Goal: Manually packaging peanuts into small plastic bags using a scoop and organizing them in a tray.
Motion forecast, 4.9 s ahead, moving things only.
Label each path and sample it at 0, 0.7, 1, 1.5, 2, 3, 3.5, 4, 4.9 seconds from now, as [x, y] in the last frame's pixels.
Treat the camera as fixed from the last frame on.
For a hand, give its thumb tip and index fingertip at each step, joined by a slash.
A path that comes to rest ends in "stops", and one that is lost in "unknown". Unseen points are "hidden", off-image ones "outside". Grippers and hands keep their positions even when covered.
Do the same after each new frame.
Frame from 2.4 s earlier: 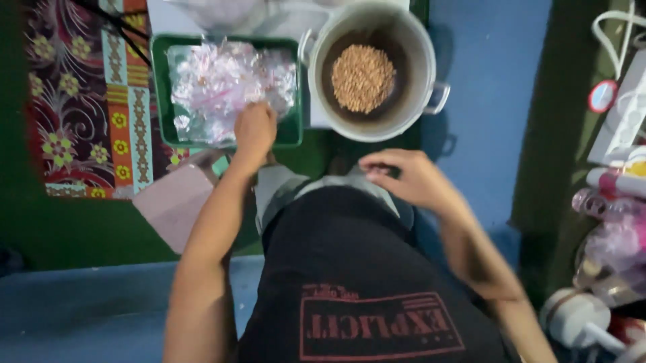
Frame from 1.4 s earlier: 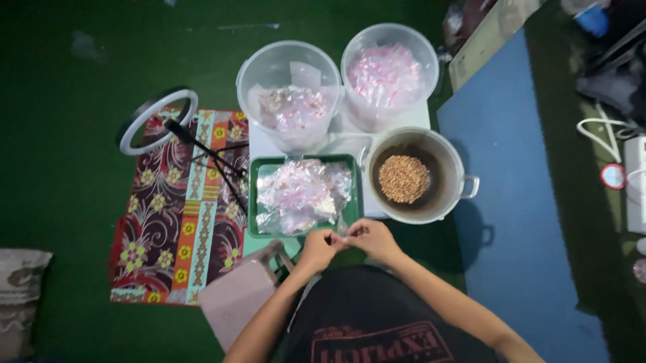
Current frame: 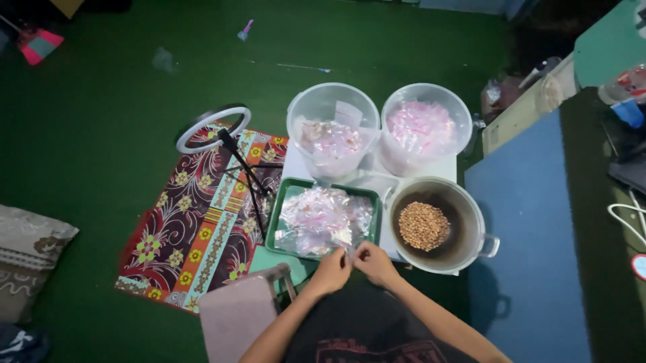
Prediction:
small clear zip bag: [350, 253] [372, 258] [397, 264] [460, 190] [458, 202] [449, 197] hidden hidden hidden
left hand: [348, 264]/[344, 265] [367, 259]/[363, 261] [389, 261]/[387, 260] [368, 242]/[367, 237] [339, 247]/[337, 244] [352, 264]/[349, 256] [343, 247]/[340, 240] [354, 209]/[342, 200] [375, 263]/[373, 256]
right hand: [354, 264]/[353, 259] [375, 265]/[380, 259] [401, 260]/[397, 255] [474, 198]/[471, 194] [473, 196]/[471, 192] [462, 195]/[459, 191] unknown

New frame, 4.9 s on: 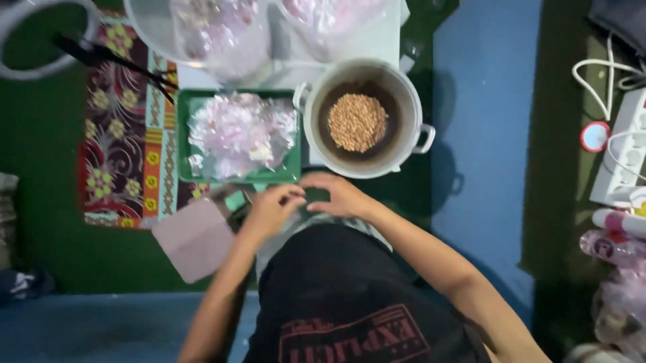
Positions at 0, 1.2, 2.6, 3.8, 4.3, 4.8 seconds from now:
small clear zip bag: hidden [290, 189] [263, 184] [345, 105] [358, 83] hidden
left hand: [300, 200]/[299, 192] [289, 193]/[289, 194] [252, 184]/[254, 181] [247, 187]/[245, 184] [223, 185]/[223, 183] [236, 184]/[235, 182]
right hand: [309, 206]/[302, 184] [288, 194]/[295, 188] [274, 186]/[275, 176] [356, 99]/[352, 92] [375, 81]/[373, 73] [358, 66]/[353, 64]

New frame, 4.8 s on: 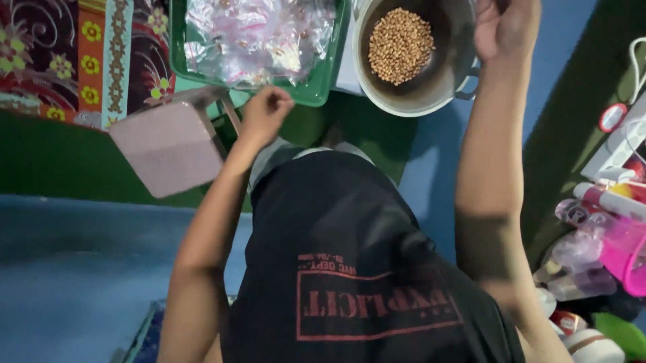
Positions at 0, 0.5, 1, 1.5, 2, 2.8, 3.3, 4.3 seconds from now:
small clear zip bag: hidden hidden hidden [327, 92] [356, 91] [331, 95] [303, 106] [382, 136]
left hand: [288, 104]/[287, 101] [270, 34]/[276, 13] [305, 45]/[304, 45] [305, 91]/[309, 85] [334, 94]/[338, 87] [331, 109]/[327, 110] [303, 110]/[301, 116] [373, 124]/[371, 124]
right hand: outside [379, 128]/[372, 115] [364, 114]/[362, 97] [349, 100]/[348, 91] [381, 95]/[389, 77] [342, 103]/[340, 96] [308, 113]/[307, 105] [399, 137]/[392, 127]

